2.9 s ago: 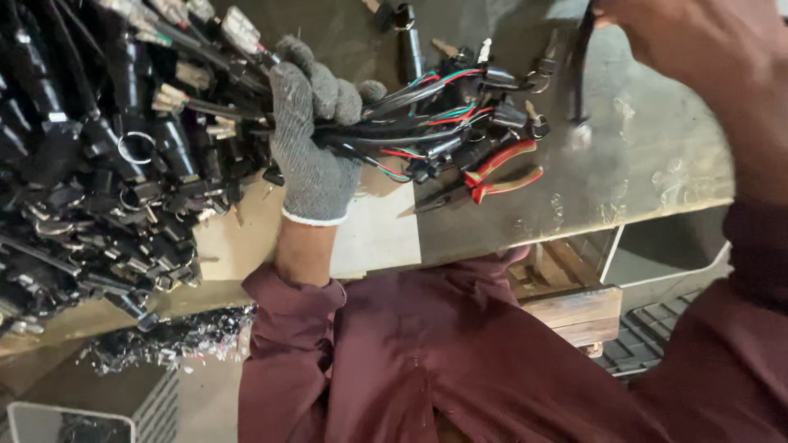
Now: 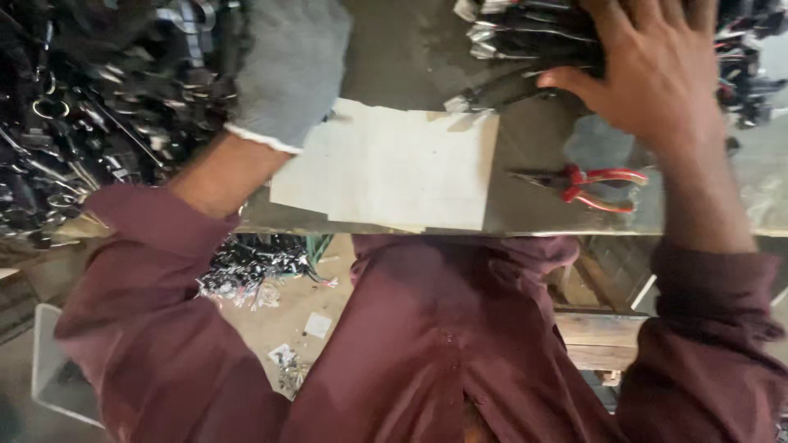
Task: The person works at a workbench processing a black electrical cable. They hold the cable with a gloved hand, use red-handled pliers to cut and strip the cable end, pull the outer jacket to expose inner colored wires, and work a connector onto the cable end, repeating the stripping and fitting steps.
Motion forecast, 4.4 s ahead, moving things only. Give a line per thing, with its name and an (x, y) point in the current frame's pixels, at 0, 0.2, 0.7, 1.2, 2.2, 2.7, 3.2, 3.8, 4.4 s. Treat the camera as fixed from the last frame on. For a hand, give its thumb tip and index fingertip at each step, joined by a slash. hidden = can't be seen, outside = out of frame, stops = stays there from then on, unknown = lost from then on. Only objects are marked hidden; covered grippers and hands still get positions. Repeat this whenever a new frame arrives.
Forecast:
bundle of black ignition switch cables: (591, 43) (575, 45) (616, 66) (628, 85) stops
black cable with ignition switch: hidden hidden hidden hidden (434, 195) (611, 318) (513, 199) (417, 170) (413, 186)
left hand: (318, 35)/(308, 10) (228, 69)/(205, 52) (252, 80)/(253, 45) (526, 188)/(531, 132) (441, 211)/(452, 178) (581, 347)/(585, 300) (501, 173)/(539, 152) (467, 188)/(458, 154) (515, 210)/(501, 174)
right hand: (562, 87)/(608, 14) (578, 91)/(614, 28) (602, 95)/(626, 53) unknown

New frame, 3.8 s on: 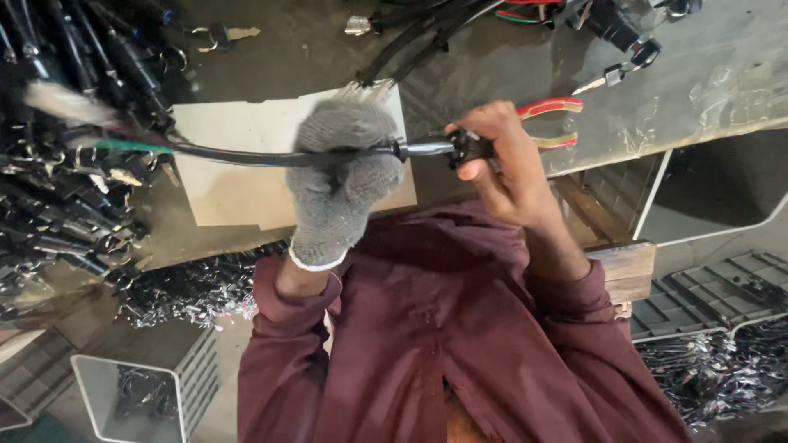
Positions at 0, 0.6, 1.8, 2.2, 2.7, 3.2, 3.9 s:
red-handled pliers: (544, 121) (544, 121) (544, 121) (544, 121) (501, 156) (467, 154) (470, 165)
black cable with ignition switch: (339, 158) (342, 172) (401, 181) (386, 80) (475, 150) (464, 146) (455, 126)
left hand: (394, 163)/(375, 130) (444, 177)/(416, 143) (447, 195)/(451, 172) (389, 129)/(408, 99) (422, 194)/(436, 147) (416, 166)/(409, 122) (428, 179)/(407, 128)
right hand: (452, 166)/(465, 122) (436, 176)/(442, 134) (448, 202)/(408, 159) (443, 198)/(497, 121) (468, 163)/(475, 142) (428, 151)/(471, 133) (464, 169)/(480, 147)

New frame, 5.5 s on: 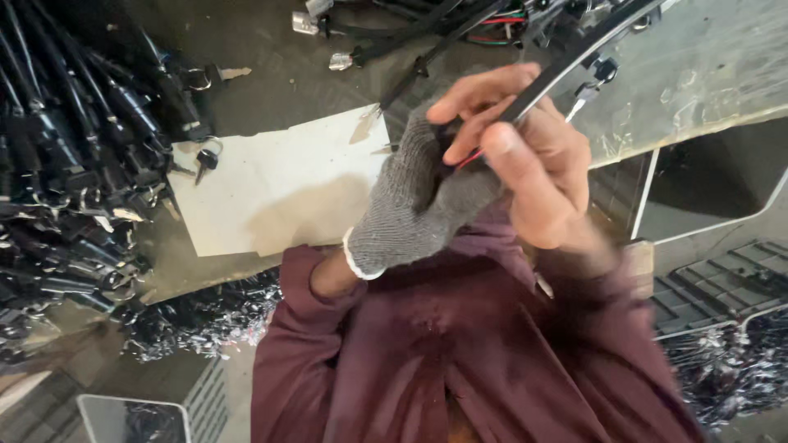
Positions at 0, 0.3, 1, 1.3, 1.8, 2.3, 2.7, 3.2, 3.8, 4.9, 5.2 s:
red-handled pliers: hidden (460, 123) (460, 123) (460, 123) (460, 123) (460, 123) (460, 123) (460, 123) (460, 123) (466, 164) (456, 170)
black cable with ignition switch: (517, 111) (409, 190) (460, 190) (571, 248) (379, 140) (335, 216) (366, 169) (426, 132) (390, 203) (476, 167) (472, 161)
left hand: (479, 177)/(466, 120) (416, 183)/(426, 150) (449, 219)/(458, 204) (506, 263)/(518, 249) (402, 171)/(399, 137) (431, 204)/(409, 183) (448, 197)/(425, 162) (439, 185)/(425, 155) (444, 253)/(453, 217) (419, 207)/(423, 164) (405, 204)/(401, 143)
right hand: (528, 143)/(486, 143) (449, 176)/(455, 159) (477, 230)/(481, 205) (684, 264)/(658, 237) (423, 198)/(414, 159) (450, 181)/(440, 145) (446, 192)/(445, 154) (451, 171)/(434, 159) (458, 245)/(406, 209) (440, 176)/(461, 148) (421, 167)/(464, 153)

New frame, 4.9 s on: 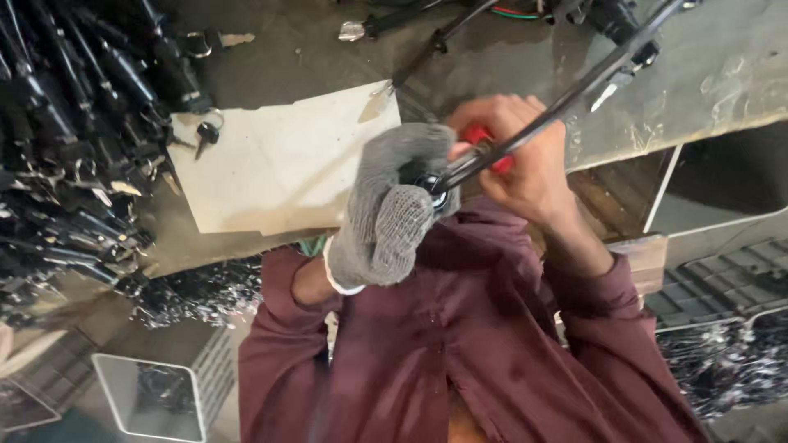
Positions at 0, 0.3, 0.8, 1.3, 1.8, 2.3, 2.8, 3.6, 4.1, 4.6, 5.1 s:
red-handled pliers: (480, 150) (469, 156) (462, 161) (463, 178) (478, 177) (465, 110) (485, 102) stops
black cable with ignition switch: (492, 156) (488, 150) (470, 141) (470, 134) (501, 187) (131, 102) (168, 87) stops
black cable with ignition switch: hidden hidden hidden hidden hidden hidden hidden (365, 189) (553, 258) (403, 91) (335, 193)
left hand: (429, 193)/(435, 147) (414, 190)/(413, 124) (441, 195)/(416, 136) (414, 168)/(416, 127) (436, 234)/(453, 161) (197, 149)/(111, 108) (461, 143)/(447, 55) (370, 190)/(384, 177) (517, 271)/(522, 264) (401, 148)/(413, 109) (422, 188)/(406, 164)
right hand: (452, 160)/(476, 132) (432, 149)/(479, 137) (435, 155)/(461, 139) (447, 177)/(464, 144) (438, 173)/(463, 153) (471, 105)/(492, 46) unknown

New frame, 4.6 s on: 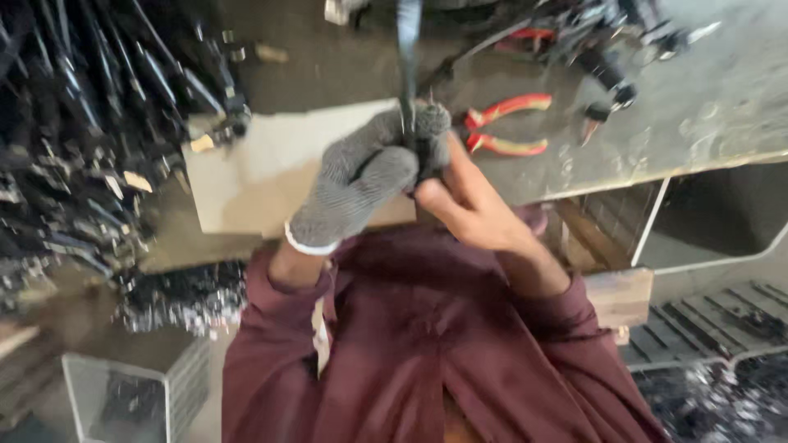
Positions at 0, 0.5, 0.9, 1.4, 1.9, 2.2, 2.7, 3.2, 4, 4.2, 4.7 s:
red-handled pliers: (486, 126) (486, 126) (486, 126) (486, 126) (486, 126) (486, 126) (480, 140) (466, 176) (471, 186) (467, 188) (475, 191)
black cable with ignition switch: (410, 111) (337, 200) (347, 210) (373, 143) (371, 168) (405, 212) (384, 110) (473, 160) (472, 154) (468, 143) (484, 183)
left hand: (405, 162)/(418, 128) (421, 203)/(408, 178) (446, 205)/(430, 185) (438, 187)/(434, 152) (437, 223)/(448, 180) (444, 228)/(450, 209) (388, 160)/(405, 134) (425, 185)/(424, 143) (419, 193)/(418, 155) (419, 186)/(416, 150) (446, 240)/(450, 174)
right hand: (431, 172)/(436, 99) (456, 190)/(449, 148) (446, 199)/(447, 162) (451, 178)/(437, 161) (435, 205)/(408, 186) (442, 225)/(419, 186) (461, 166)/(499, 115) (441, 172)/(473, 156) (464, 187)/(479, 165) (447, 200)/(465, 171) (428, 179)/(463, 163)

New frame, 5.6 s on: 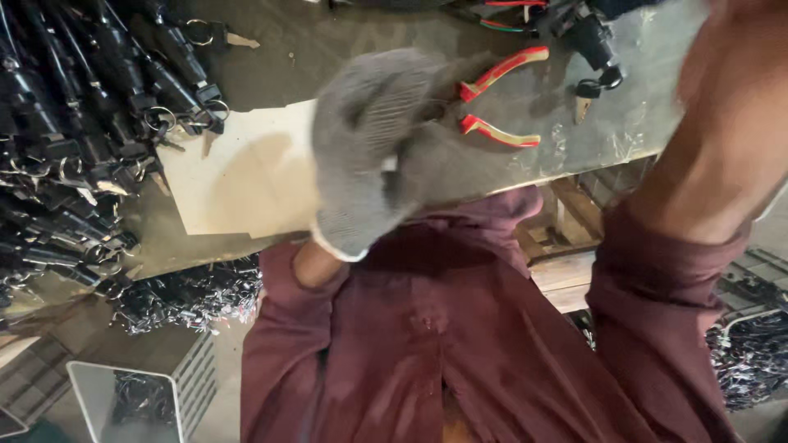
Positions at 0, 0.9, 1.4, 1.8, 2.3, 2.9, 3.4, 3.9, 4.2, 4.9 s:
red-handled pliers: (478, 106) (478, 106) (478, 106) (478, 106) (478, 106) (478, 106) (478, 106) (478, 106) (478, 106) (461, 146)
black cable with ignition switch: hidden (351, 169) (527, 251) (395, 172) (338, 166) (351, 139) (420, 123) (414, 143) (386, 91) (479, 146)
left hand: (451, 148)/(433, 73) (372, 187)/(383, 177) (491, 257)/(506, 243) (396, 168)/(423, 141) (397, 169)/(375, 125) (427, 169)/(420, 132) (446, 190)/(436, 118) (444, 212)/(450, 189) (393, 137)/(412, 105) (416, 179)/(428, 129)

